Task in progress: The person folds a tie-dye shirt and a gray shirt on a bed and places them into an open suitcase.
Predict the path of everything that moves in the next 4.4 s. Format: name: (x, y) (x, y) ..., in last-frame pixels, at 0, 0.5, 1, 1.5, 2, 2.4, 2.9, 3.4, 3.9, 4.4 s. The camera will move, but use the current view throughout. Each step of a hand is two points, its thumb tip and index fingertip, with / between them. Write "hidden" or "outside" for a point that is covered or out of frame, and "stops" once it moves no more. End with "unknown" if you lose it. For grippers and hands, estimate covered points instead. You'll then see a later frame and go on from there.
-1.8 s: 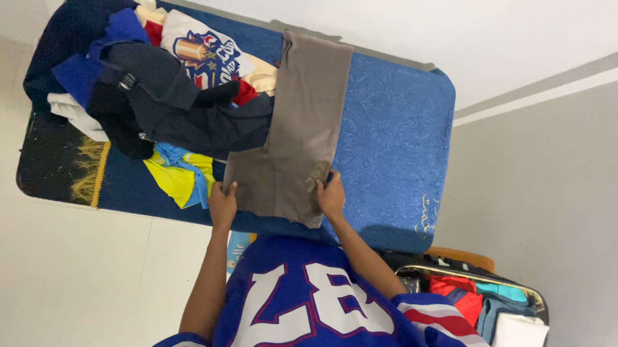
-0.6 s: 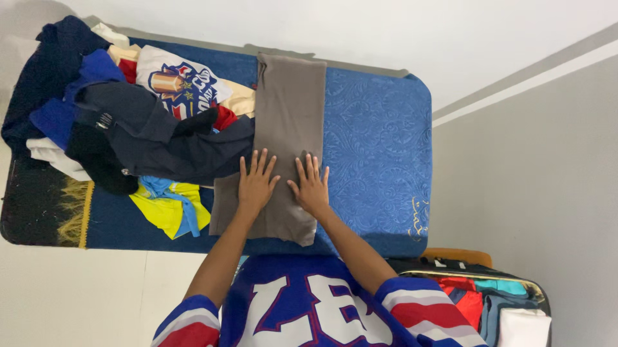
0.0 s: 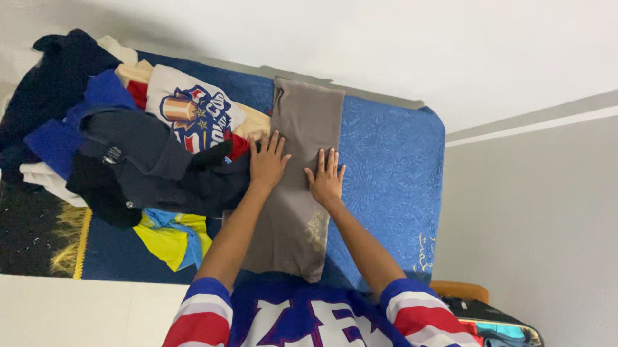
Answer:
gray shirt: (299, 178) (304, 170) (304, 170) (302, 164) (299, 164) (301, 159) (296, 160) (294, 172) (298, 188) (298, 193)
left hand: (289, 156)/(281, 137) (296, 106)/(286, 93) (288, 92)/(284, 84) (286, 86)/(277, 75) (277, 84)/(268, 80) (304, 118)/(301, 98) (294, 144)/(289, 124) (280, 181)/(275, 161) (283, 237)/(282, 215) (278, 253)/(276, 231)
right hand: (306, 170)/(323, 150) (312, 127)/(323, 108) (309, 115)/(320, 96) (309, 113)/(319, 94) (308, 112)/(317, 92) (303, 118)/(311, 98) (301, 144)/(309, 125) (309, 184)/(321, 165) (300, 233)/(310, 212) (287, 253)/(298, 232)

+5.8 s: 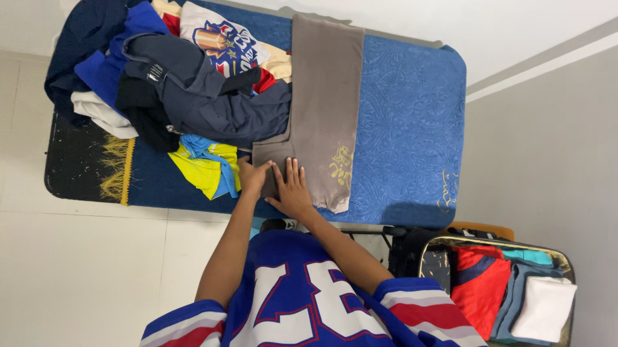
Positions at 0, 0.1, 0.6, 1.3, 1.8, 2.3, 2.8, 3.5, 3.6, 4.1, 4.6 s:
left hand: (269, 160)/(249, 156) (270, 161)/(259, 159) (283, 151)/(268, 146) (306, 152)/(309, 128) (308, 151)/(315, 130) (318, 204)/(314, 175) (296, 194)/(295, 180) (293, 198)/(292, 185) (302, 193)/(293, 183) (305, 148)/(304, 136) (321, 175)/(325, 151)
right hand: (266, 200)/(275, 162) (266, 200)/(275, 162) (266, 190)/(285, 156) (325, 180)/(321, 168) (336, 175)/(339, 165) (327, 180)/(326, 177) (330, 181)/(331, 175) (324, 183)/(330, 190) (323, 180)/(330, 189) (323, 186)/(326, 182) (321, 173)/(333, 166)

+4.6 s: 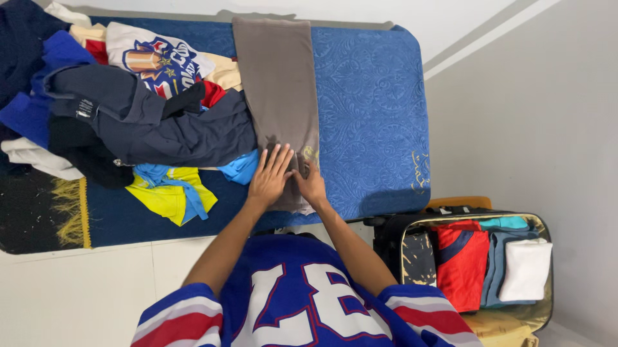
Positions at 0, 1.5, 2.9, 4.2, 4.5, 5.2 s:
gray shirt: (281, 114) (282, 119) (284, 137) (277, 111) stops
left hand: (292, 174)/(291, 150) (269, 186)/(271, 165) (262, 215)/(278, 200) (259, 145)/(254, 155) (258, 151)/(254, 160) (281, 158)/(277, 138)
right hand: (293, 172)/(305, 162) (295, 190)/(296, 167) (327, 205)/(307, 196) (310, 145)/(309, 145) (308, 153)/(310, 155) (286, 160)/(290, 139)

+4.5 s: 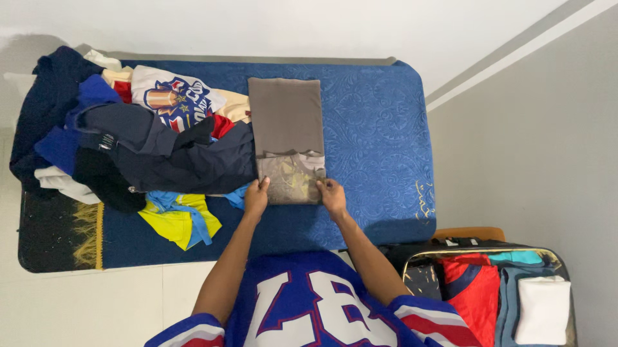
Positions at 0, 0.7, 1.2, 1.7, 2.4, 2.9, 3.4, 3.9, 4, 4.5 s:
gray shirt: (287, 142) (287, 139) (289, 140) (287, 142) (294, 172) (293, 166) stops
left hand: (269, 178)/(265, 187) (290, 185)/(286, 166) (286, 204)/(276, 173) (269, 204)/(272, 183) (276, 225)/(276, 214) (276, 178)/(275, 173) (275, 165)/(265, 163) (279, 180)/(257, 168) (280, 187)/(256, 173) (269, 190)/(260, 188)
right hand: (317, 181)/(319, 183) (294, 187)/(299, 167) (301, 206)/(310, 178) (322, 204)/(317, 194) (328, 219)/(329, 215) (327, 177)/(324, 175) (321, 165)/(324, 164) (320, 179)/(332, 174) (318, 186)/(335, 176) (320, 190)/(331, 177)

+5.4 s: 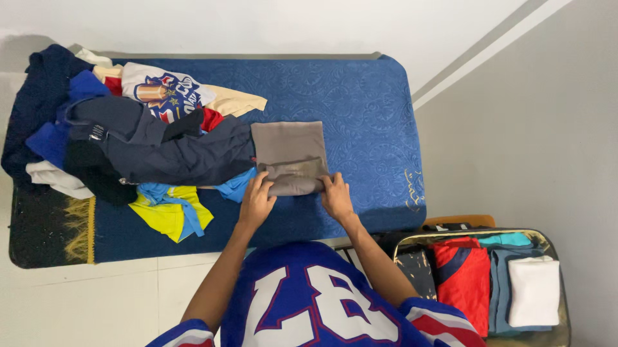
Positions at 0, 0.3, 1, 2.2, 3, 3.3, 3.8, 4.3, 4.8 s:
gray shirt: (290, 159) (292, 164) (291, 153) (289, 154) (289, 156) (290, 162) (308, 174) (336, 202) (373, 211)
left hand: (274, 197)/(270, 182) (272, 195)/(270, 182) (261, 138)/(259, 144) (287, 155)/(283, 135) (269, 155)/(258, 139) (272, 157)/(250, 152) (285, 168)/(277, 170) (325, 190)/(306, 184) (366, 192)/(353, 188)
right hand: (324, 192)/(320, 177) (325, 194)/(325, 180) (322, 141)/(326, 141) (294, 153)/(297, 134) (311, 158)/(328, 141) (310, 161)/(328, 154) (332, 173)/(336, 165) (360, 208)/(364, 205) (397, 223)/(401, 218)

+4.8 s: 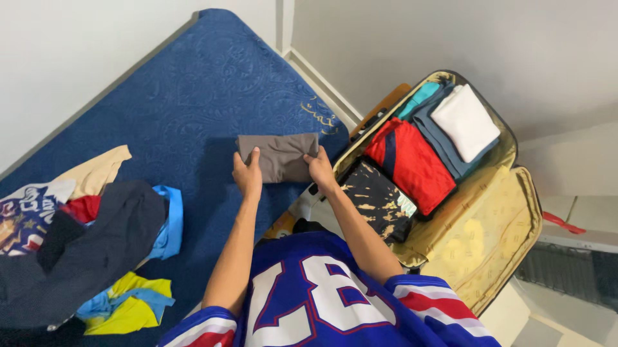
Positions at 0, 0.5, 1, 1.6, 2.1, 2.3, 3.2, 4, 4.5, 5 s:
gray shirt: (278, 157) (328, 158) (399, 197) (399, 231) (401, 238) (413, 243) (394, 269) (398, 274) stops
left hand: (257, 148)/(247, 151) (306, 139)/(300, 143) (386, 174)/(374, 172) (380, 213)/(371, 207) (381, 222)/(370, 216) (400, 236)/(395, 216) (385, 291)/(390, 252) (388, 296)/(394, 256) (382, 301)/(391, 259) (380, 299)/(391, 258)
right hand: (304, 153)/(308, 144) (360, 158)/(361, 156) (426, 203)/(423, 202) (425, 237)/(427, 236) (422, 240)/(427, 240) (427, 243)/(446, 229) (394, 279)/(398, 251) (399, 295)/(405, 257) (395, 304)/(398, 258) (393, 302)/(399, 257)

